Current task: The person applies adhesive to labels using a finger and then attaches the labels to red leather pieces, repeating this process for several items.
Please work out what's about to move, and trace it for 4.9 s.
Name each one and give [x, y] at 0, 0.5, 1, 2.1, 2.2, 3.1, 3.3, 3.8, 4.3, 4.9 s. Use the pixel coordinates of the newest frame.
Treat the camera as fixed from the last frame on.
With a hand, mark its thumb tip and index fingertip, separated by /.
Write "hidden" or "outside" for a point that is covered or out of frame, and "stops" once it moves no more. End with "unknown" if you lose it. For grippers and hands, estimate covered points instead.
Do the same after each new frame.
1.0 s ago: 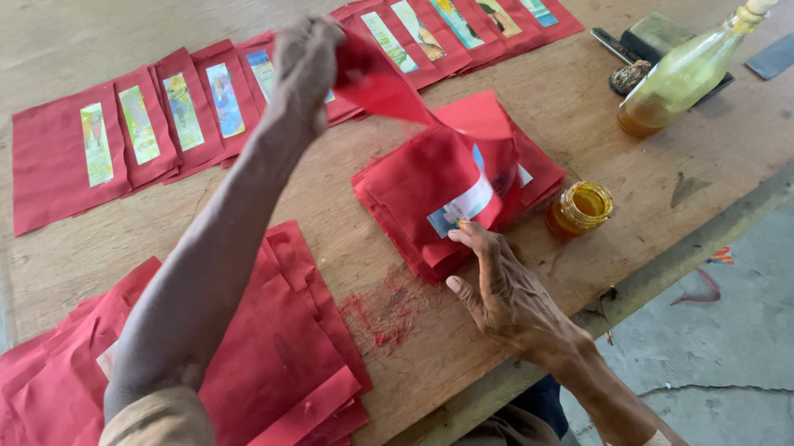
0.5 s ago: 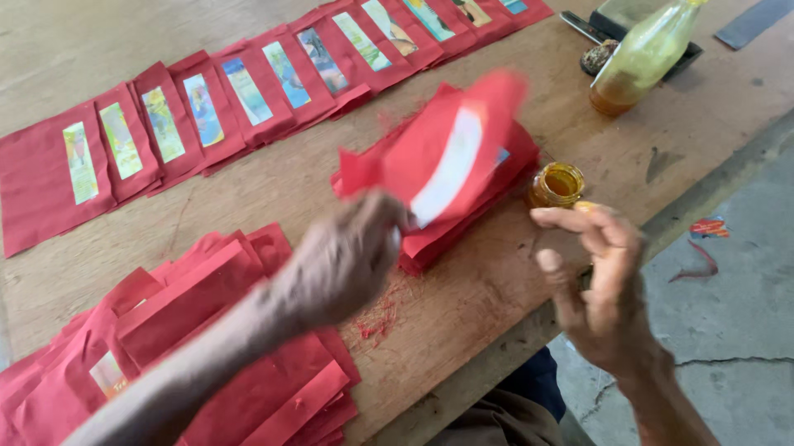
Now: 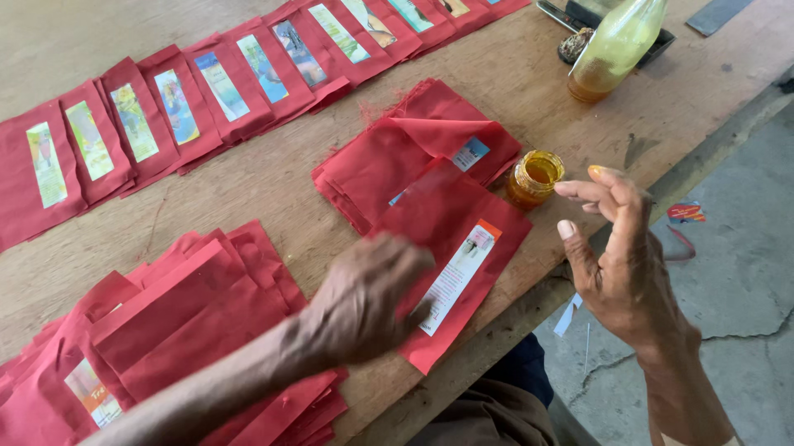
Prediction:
red leather piece with orange-tipped white label: [444, 260] [427, 271] [432, 263] [461, 275] stops
left hand: [425, 301]/[421, 272] [438, 179]/[443, 108] [422, 210]/[438, 175] [443, 250]/[489, 222] [438, 243]/[486, 217] [449, 266]/[481, 214] stops
right hand: [559, 225]/[594, 171] [581, 228]/[607, 158] [545, 210]/[541, 135] [615, 217]/[628, 178] [595, 287]/[626, 209] [499, 370]/[487, 272] [485, 394]/[458, 297] [505, 350]/[503, 280] [516, 305]/[513, 245] [449, 371]/[435, 313]

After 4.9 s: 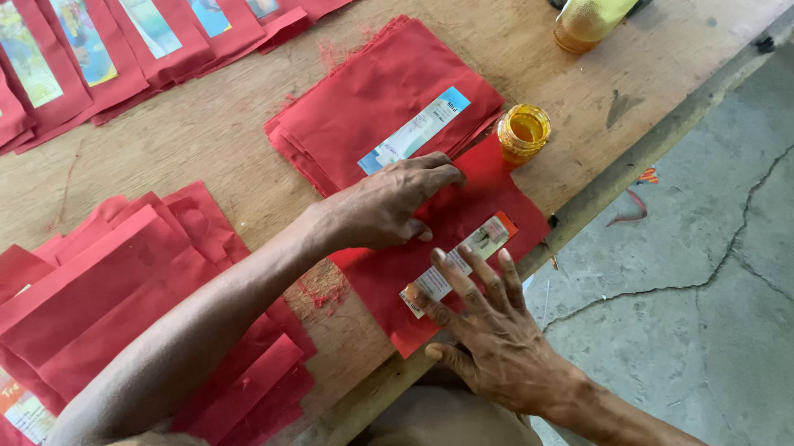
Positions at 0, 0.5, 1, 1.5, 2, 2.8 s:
red leather piece with orange-tipped white label: [440, 248] [440, 250] [442, 261] [116, 146] outside outside
left hand: [431, 240]/[467, 182] [429, 240]/[468, 185] [435, 248]/[461, 228] [111, 162]/[58, 80] outside unknown
right hand: [429, 352]/[414, 291] [457, 317]/[437, 270] [528, 310]/[517, 270] [407, 326]/[390, 291] [376, 276]/[355, 249] [399, 244]/[404, 169]

